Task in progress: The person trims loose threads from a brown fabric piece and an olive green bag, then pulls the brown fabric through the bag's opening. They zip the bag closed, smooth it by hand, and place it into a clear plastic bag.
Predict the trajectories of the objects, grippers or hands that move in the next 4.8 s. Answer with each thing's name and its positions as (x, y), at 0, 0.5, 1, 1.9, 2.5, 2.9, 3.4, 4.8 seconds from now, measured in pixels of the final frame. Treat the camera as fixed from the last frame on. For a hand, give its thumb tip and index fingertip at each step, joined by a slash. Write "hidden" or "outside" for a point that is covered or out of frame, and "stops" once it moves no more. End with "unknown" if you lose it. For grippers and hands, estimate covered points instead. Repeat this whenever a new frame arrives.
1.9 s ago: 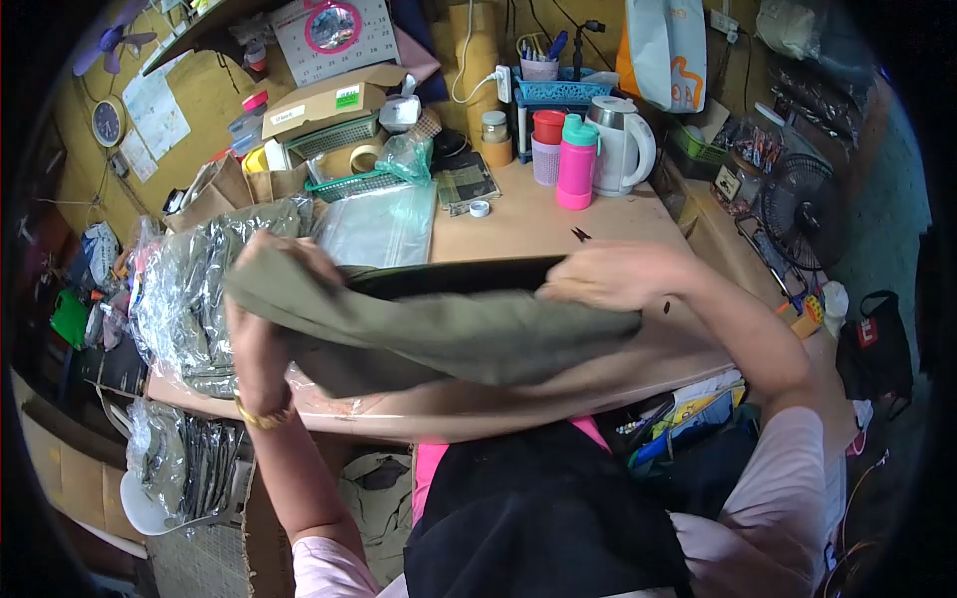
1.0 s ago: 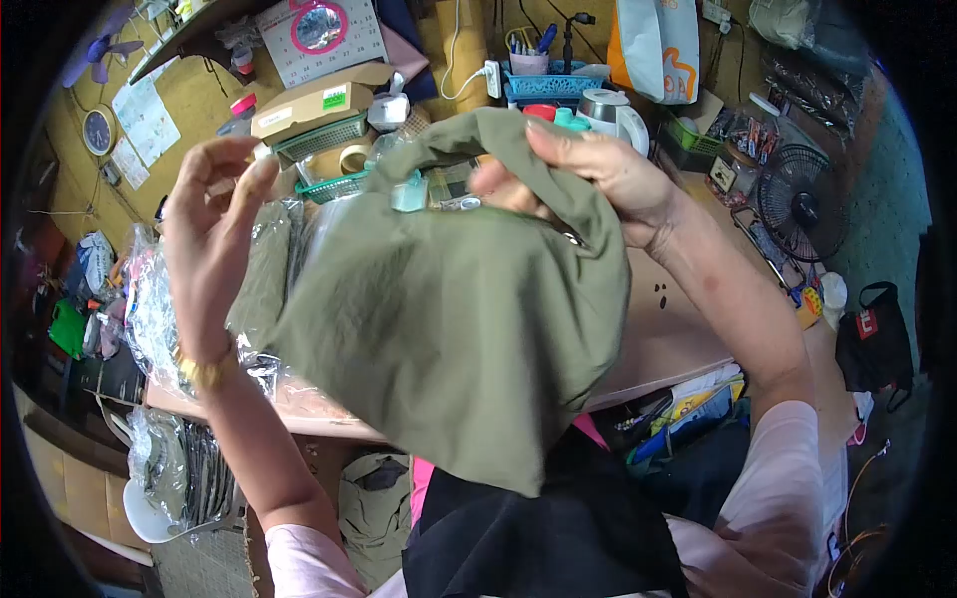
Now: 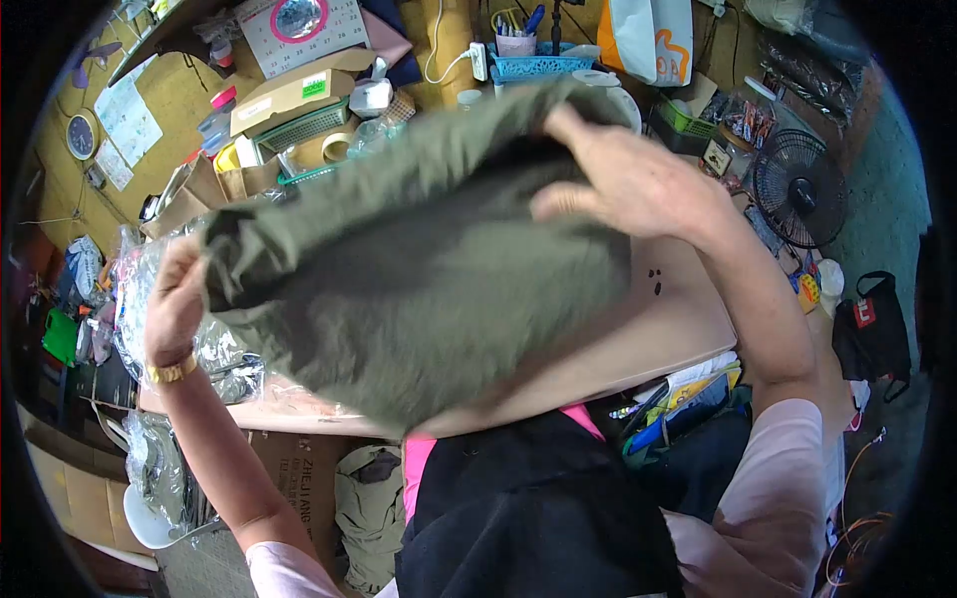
olive green shoulder bag: (419, 277) (466, 298) (459, 310) (474, 296) (482, 291) (484, 289) (480, 299) (483, 286)
left hand: (197, 264)/(211, 248) (402, 415)/(418, 397) (431, 391)/(407, 353) (481, 366)/(475, 339) (486, 344)/(486, 330) (491, 319)/(484, 301) (485, 338)/(479, 333) (444, 379)/(430, 378)
right hand: (552, 217)/(557, 144) (572, 443)/(552, 417) (530, 346)/(526, 303) (493, 385)/(486, 347) (490, 395)/(497, 366) (491, 395)/(499, 368) (493, 395)/(500, 369) (492, 358)/(495, 350)

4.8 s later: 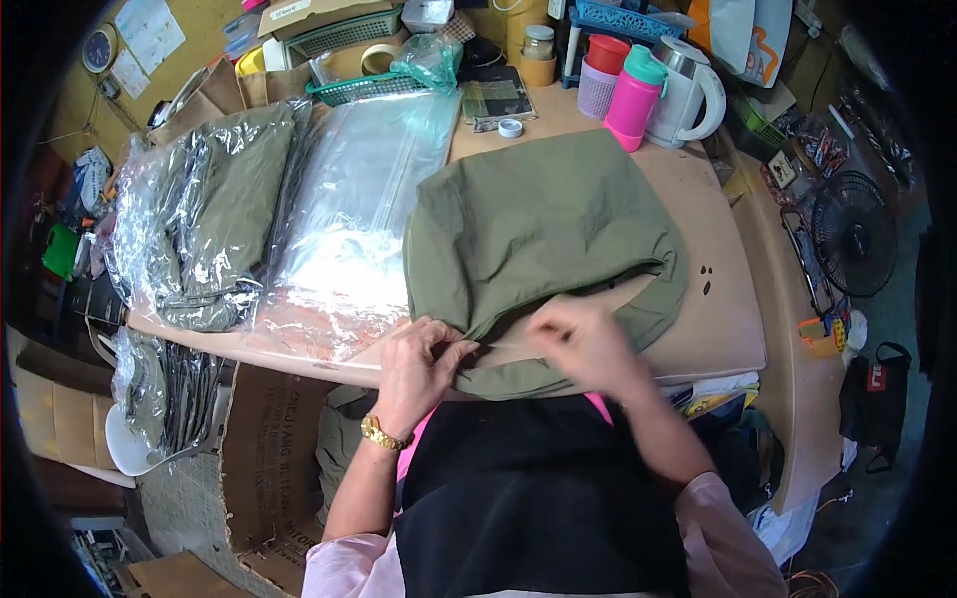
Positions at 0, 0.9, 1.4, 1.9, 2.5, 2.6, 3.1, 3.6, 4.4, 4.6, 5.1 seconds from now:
olive green shoulder bag: (541, 247) (541, 255) (523, 255) (493, 265) (499, 277) (494, 277) (536, 293) (549, 235) (522, 274) (514, 269) (518, 266)
left hand: (470, 346)/(453, 341) (436, 360)/(426, 357) (527, 328)/(520, 297) (605, 239)/(599, 236) (516, 337)/(499, 334) (504, 340)/(488, 339) (434, 278)/(389, 222) (370, 151)/(364, 125) (435, 366)/(430, 349) (428, 341)/(410, 342) (511, 328)/(503, 288)
right hand: (532, 333)/(536, 323) (569, 306)/(572, 307) (610, 303)/(613, 299) (563, 324)/(571, 326) (562, 303)/(570, 308) (601, 282)/(609, 286) (667, 254)/(687, 225) (679, 136)/(682, 118) (605, 351)/(610, 339) (618, 315)/(623, 318) (628, 175)/(628, 174)

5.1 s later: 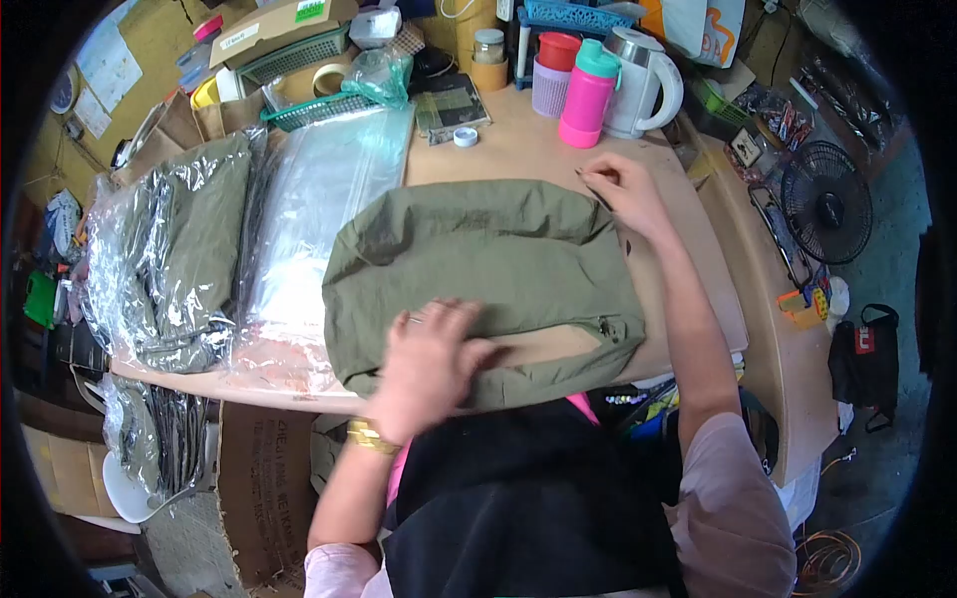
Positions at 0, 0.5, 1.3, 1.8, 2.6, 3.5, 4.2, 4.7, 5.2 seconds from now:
olive green shoulder bag: (481, 280) (458, 272) (455, 267) (467, 291) (466, 292) (468, 294) stops
small gray cloth scrap: hidden hidden hidden (473, 127) (486, 335) (477, 337) (487, 338) (487, 344) (464, 353)
left hand: (480, 344)/(469, 305) (511, 341)/(495, 298) (507, 342)/(493, 300) (478, 342)/(469, 301) (455, 337)/(455, 298) stops
right hand: (587, 173)/(586, 172) (442, 127)/(443, 125) (465, 132)/(468, 130) (471, 119)/(475, 120) (494, 342)/(486, 341) (486, 343)/(482, 346) (497, 347)/(494, 349) (491, 343)/(485, 343) (477, 348)/(471, 349)

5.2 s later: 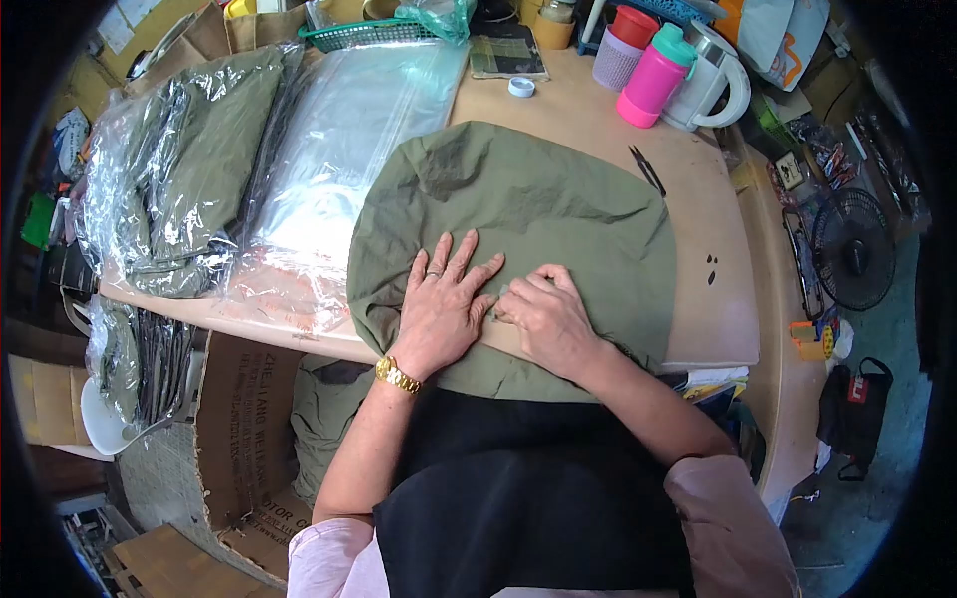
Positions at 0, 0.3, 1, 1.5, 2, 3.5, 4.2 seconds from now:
olive green shoulder bag: (513, 254) (528, 262) (523, 258) (515, 253) (515, 256) (553, 235) (576, 236)
small gray cloth scrap: (498, 312) (534, 310) (532, 299) (492, 305) (515, 318) hidden hidden
left hand: (489, 294)/(495, 252) (491, 330)/(494, 294) (494, 291)/(471, 286) (494, 290)/(468, 284) (495, 290)/(470, 285) (424, 306)/(420, 293) (459, 299)/(457, 303)
right hand: (513, 309)/(506, 310) (548, 322)/(548, 325) (542, 303)/(541, 301) (512, 316)/(510, 313) (526, 322)/(524, 319) (604, 253)/(605, 251) (519, 263)/(521, 261)

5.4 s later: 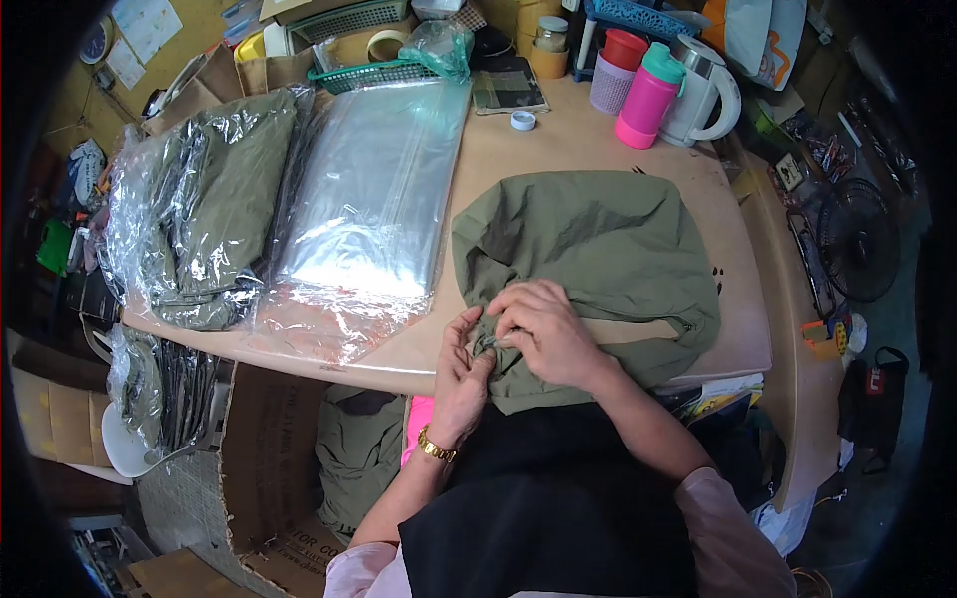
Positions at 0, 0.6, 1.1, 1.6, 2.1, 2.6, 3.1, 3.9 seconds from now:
olive green shoulder bag: (586, 274) (551, 269) (539, 225) (519, 221) (513, 219) (511, 222) (509, 219) (499, 217)
small gray cloth scrap: hidden (595, 325) (545, 268) (529, 254) (554, 299) (558, 299) (573, 311) (529, 318)
left hand: (491, 354)/(478, 308) (477, 356)/(485, 330) (563, 368)/(568, 349) (548, 353)/(550, 311) (540, 351)/(548, 303) (552, 343)/(550, 317) (541, 328)/(540, 308) (541, 332)/(532, 295)
right hand: (508, 326)/(511, 321) (609, 308)/(609, 306) (559, 259)/(558, 257) (547, 242)/(544, 240) (571, 285)/(571, 283) (574, 287)/(572, 287) (573, 313)/(576, 297) (541, 320)/(550, 316)

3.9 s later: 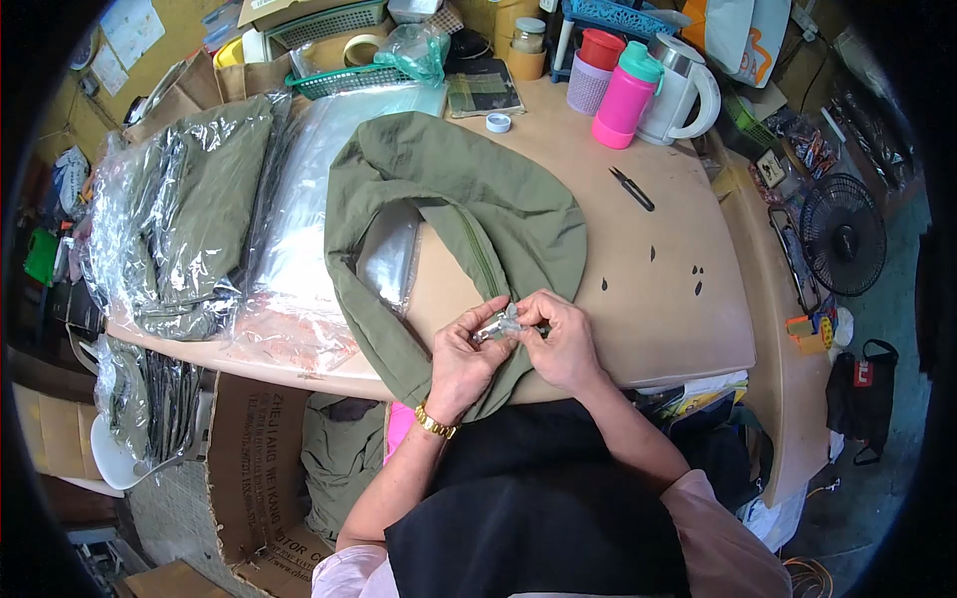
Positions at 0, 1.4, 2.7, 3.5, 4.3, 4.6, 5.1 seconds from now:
olive green shoulder bag: (471, 221) (554, 305) (526, 243) (486, 284) (527, 278) stops
small gray cloth scrap: (505, 321) (521, 126) stops
left hand: (515, 337)/(506, 299) (420, 370)/(393, 316) (353, 339)/(341, 304) (403, 358)/(393, 318) (412, 305)/(380, 266) (439, 315)/(433, 274) (388, 333)/(349, 309)
right hand: (515, 324)/(524, 321) (658, 282)/(662, 254) (679, 293)/(667, 277) (641, 297)/(632, 274) (623, 276)/(635, 221) (629, 282)/(635, 254) (661, 306)/(686, 296)

